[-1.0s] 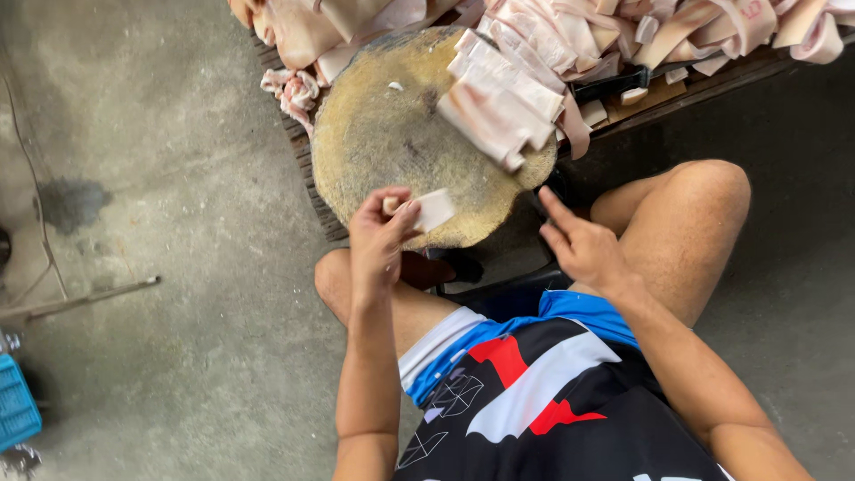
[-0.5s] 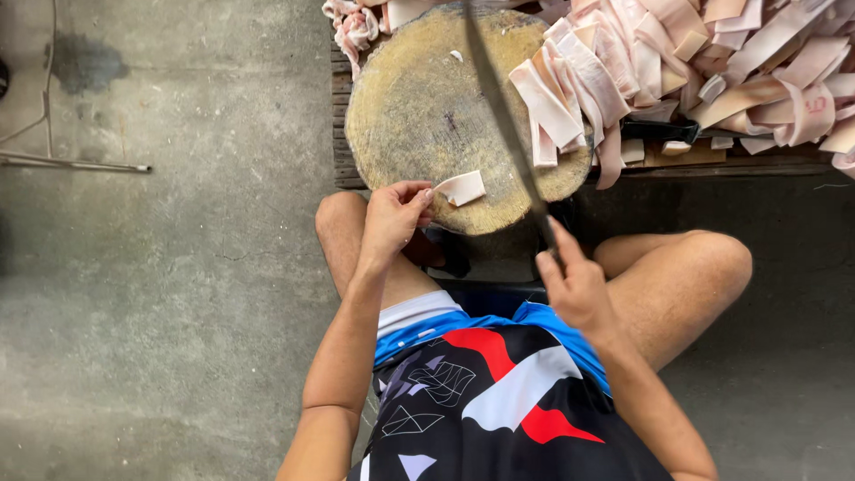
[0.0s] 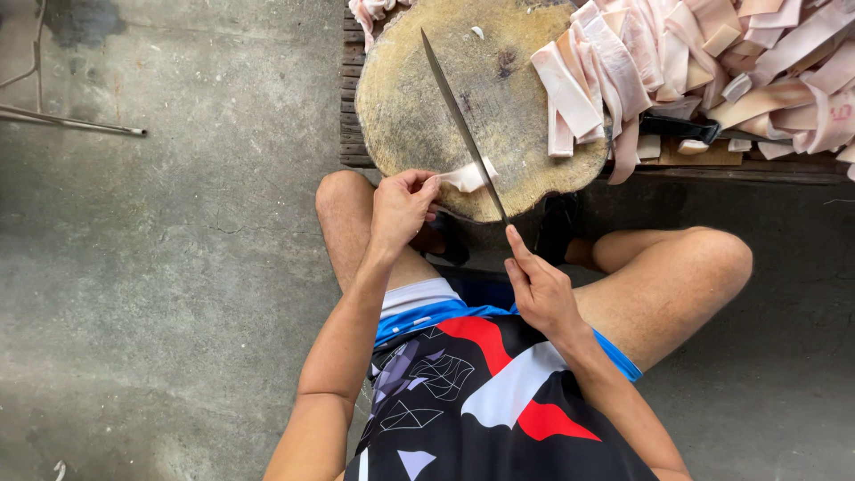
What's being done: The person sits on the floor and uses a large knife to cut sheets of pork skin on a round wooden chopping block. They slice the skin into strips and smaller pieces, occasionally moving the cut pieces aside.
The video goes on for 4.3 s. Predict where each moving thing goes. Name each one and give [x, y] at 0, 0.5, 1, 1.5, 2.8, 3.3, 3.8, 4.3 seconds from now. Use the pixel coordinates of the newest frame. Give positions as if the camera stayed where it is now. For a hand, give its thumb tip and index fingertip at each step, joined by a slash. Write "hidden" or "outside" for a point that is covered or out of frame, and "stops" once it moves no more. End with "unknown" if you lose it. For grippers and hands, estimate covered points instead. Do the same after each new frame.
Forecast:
large knife: [470, 140] [471, 142] [474, 130] [518, 128] [475, 149] [440, 159] [594, 104] [739, 132]
small pork skin piece: [464, 176] [462, 181] [453, 180] [449, 179] [443, 185] [450, 177] [502, 167] [502, 169]
left hand: [435, 178]/[439, 178] [432, 182]/[436, 179] [430, 183]/[432, 178] [433, 194]/[436, 182] [433, 193]/[433, 178] [393, 193]/[396, 181] [492, 157]/[497, 129] [537, 133]/[649, 76]
right hand: [509, 265]/[513, 227] [503, 260]/[510, 220] [510, 274]/[520, 238] [529, 254]/[546, 208] [509, 279]/[514, 240] [482, 278]/[483, 239] [572, 277]/[605, 235] [666, 269]/[713, 232]

